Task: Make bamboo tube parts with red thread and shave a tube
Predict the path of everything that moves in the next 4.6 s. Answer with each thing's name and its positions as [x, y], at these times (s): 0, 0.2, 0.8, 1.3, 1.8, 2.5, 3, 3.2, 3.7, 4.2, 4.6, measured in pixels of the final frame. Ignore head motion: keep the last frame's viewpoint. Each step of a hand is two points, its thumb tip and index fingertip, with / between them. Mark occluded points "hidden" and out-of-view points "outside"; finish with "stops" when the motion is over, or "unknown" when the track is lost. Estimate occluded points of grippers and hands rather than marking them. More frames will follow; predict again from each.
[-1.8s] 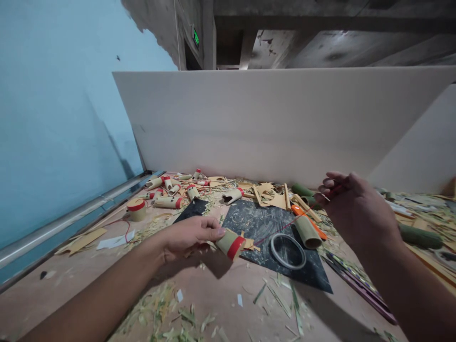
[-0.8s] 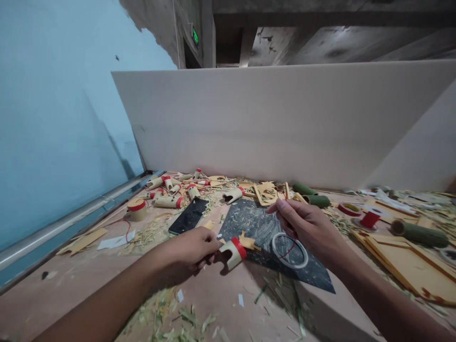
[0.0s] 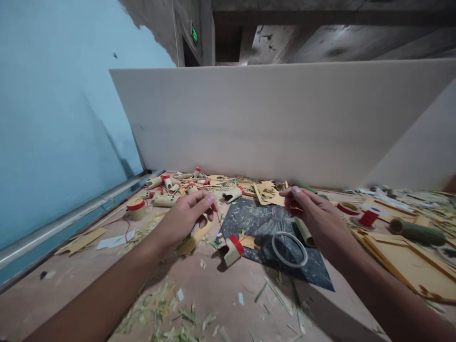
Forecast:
length of red thread: [217, 217] [216, 217] [211, 223] [212, 253] [222, 245] [221, 251] [221, 255] [219, 253] [218, 257] [217, 254] [221, 271]
left hand: [219, 197]/[215, 210] [214, 189]/[211, 203] [205, 181]/[203, 194] [233, 209]/[223, 219] [236, 224]/[229, 232] [237, 228]/[230, 237] [237, 227]/[231, 235] [237, 226]/[231, 234] [236, 226]/[232, 233] [233, 219]/[230, 227] [232, 221]/[236, 225]
right hand: [290, 187]/[281, 197] [285, 190]/[278, 200] [276, 198]/[272, 207] [256, 229]/[251, 232] [253, 243]/[248, 247] [254, 244]/[247, 248] [270, 224]/[262, 224] [273, 222]/[265, 221] [315, 330]/[316, 339] [289, 293]/[282, 298] [248, 235]/[249, 239]

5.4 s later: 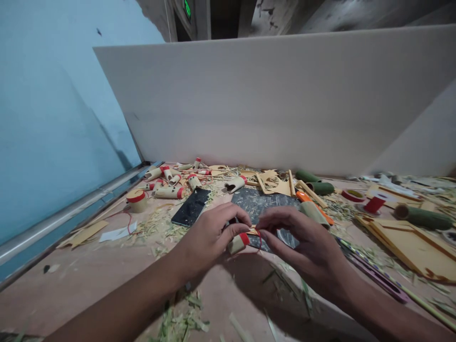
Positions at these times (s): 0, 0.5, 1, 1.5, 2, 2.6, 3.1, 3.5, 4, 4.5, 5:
length of red thread: [259, 239] [259, 228] [251, 243] [252, 237] [251, 236] [255, 242] [253, 237] [252, 240] [255, 237] stops
left hand: [250, 224]/[251, 230] [257, 234]/[256, 239] [255, 228]/[255, 232] [253, 227]/[253, 232] [252, 224]/[250, 229] [257, 232]/[258, 237] [254, 227]/[256, 233] [255, 228]/[256, 233] [256, 226]/[253, 230] [259, 229]/[254, 233] [254, 230]/[259, 234]
right hand: [264, 231]/[259, 227] [267, 226]/[260, 221] [263, 234]/[258, 228] [258, 236]/[255, 225] [262, 235]/[255, 219] [265, 241]/[253, 226] [260, 232]/[254, 227] [258, 232]/[254, 238] [260, 229]/[260, 241] [263, 238]/[256, 246] [256, 236]/[255, 244]

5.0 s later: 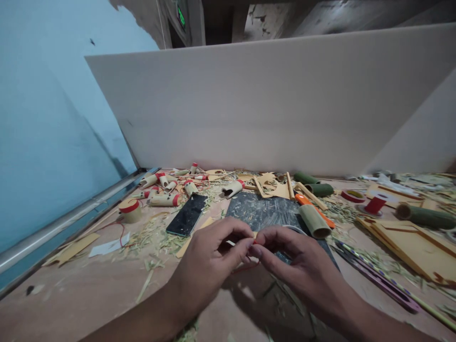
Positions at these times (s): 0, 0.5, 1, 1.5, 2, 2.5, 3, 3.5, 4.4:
length of red thread: [253, 248] [251, 247] [256, 237] [255, 242] [254, 245] [250, 250] [249, 260] [253, 253] [252, 241]
small bamboo sliver: hidden hidden hidden hidden hidden [252, 254] [248, 266] [244, 261] [255, 248]
left hand: [252, 240]/[256, 245] [255, 238]/[249, 237] [253, 243]/[258, 245] [254, 246]/[260, 243] [252, 246]/[264, 244] [249, 243]/[254, 254] [260, 253]/[247, 268] [257, 250]/[251, 257] [252, 243]/[260, 248]
right hand: [253, 247]/[253, 255] [257, 251]/[253, 259] [259, 241]/[259, 252] [260, 246]/[257, 255] [260, 247]/[257, 257] [255, 252]/[254, 259] [255, 256]/[256, 271] [252, 252]/[255, 264] [257, 249]/[259, 255]

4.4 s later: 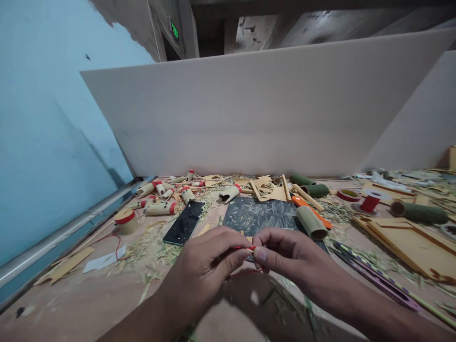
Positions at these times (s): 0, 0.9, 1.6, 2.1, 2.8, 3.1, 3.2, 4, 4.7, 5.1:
length of red thread: [248, 248] [250, 248] [252, 246] [249, 247] [252, 257] [253, 257] [253, 259] [252, 246] stops
left hand: [248, 250]/[256, 254] [239, 245]/[247, 255] [249, 258]/[253, 243] [237, 236]/[239, 252] [240, 243]/[242, 257] [240, 240]/[242, 256] [242, 244]/[245, 261] [245, 243]/[246, 256] [247, 243]/[245, 256] [248, 255]/[245, 246]
right hand: [251, 256]/[255, 262] [252, 245]/[258, 260] [253, 249]/[257, 261] [254, 241]/[257, 257] [250, 249]/[257, 264] [250, 246]/[256, 261] [249, 249]/[254, 262] [252, 233]/[260, 255] [251, 236]/[262, 252] [252, 237]/[258, 252]

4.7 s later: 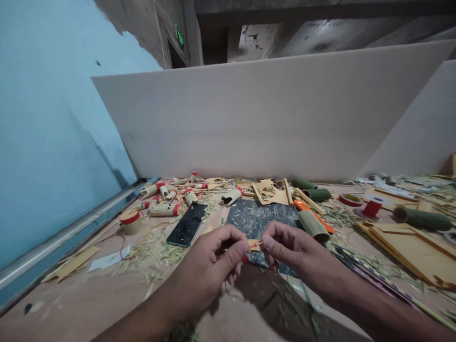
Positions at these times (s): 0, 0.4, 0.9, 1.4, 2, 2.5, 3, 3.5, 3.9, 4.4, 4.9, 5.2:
bamboo tube with red band: [234, 254] [234, 254] [234, 254] [234, 254] [234, 254] [234, 254] [234, 254] [235, 254] [235, 251] [232, 240] [226, 241] [224, 239]
length of red thread: [256, 246] [254, 249] [251, 253] [259, 281] [264, 282] [238, 294] [235, 285] [265, 224] [294, 228] [344, 173] [356, 167] [347, 175]
left hand: [250, 244]/[248, 258] [251, 257]/[248, 248] [248, 257]/[243, 273] [246, 261]/[243, 277] [251, 278]/[247, 291] [229, 247]/[234, 244] [199, 244]/[208, 243] [243, 260]/[245, 238] [240, 266]/[243, 240] [240, 238]/[239, 233] [231, 251]/[234, 229] [228, 250]/[238, 228]
right hand: [255, 238]/[265, 254] [255, 238]/[261, 254] [249, 251]/[259, 271] [259, 256]/[271, 269] [262, 257]/[276, 272] [263, 226]/[264, 240] [261, 254]/[258, 260] [270, 217]/[268, 220] [296, 190]/[296, 194] [361, 155]/[366, 151] [371, 174]/[388, 141] [350, 170]/[354, 152]

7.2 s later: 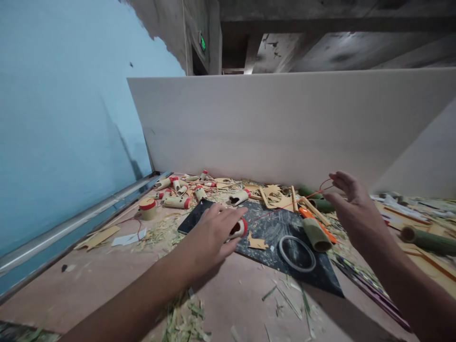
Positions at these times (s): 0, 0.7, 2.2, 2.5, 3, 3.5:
bamboo tube with red band: [237, 228] [224, 240] [227, 249] stops
length of red thread: [321, 188] [346, 185] [295, 250] [287, 251] [272, 265] [272, 260]
left hand: [238, 237]/[248, 213] [218, 248]/[224, 245] [296, 222]/[297, 211] [279, 222]/[276, 215] [278, 217]/[270, 216] [274, 209]/[272, 220]
right hand: [322, 190]/[330, 172] [371, 166]/[371, 170] [321, 223]/[311, 204] unknown

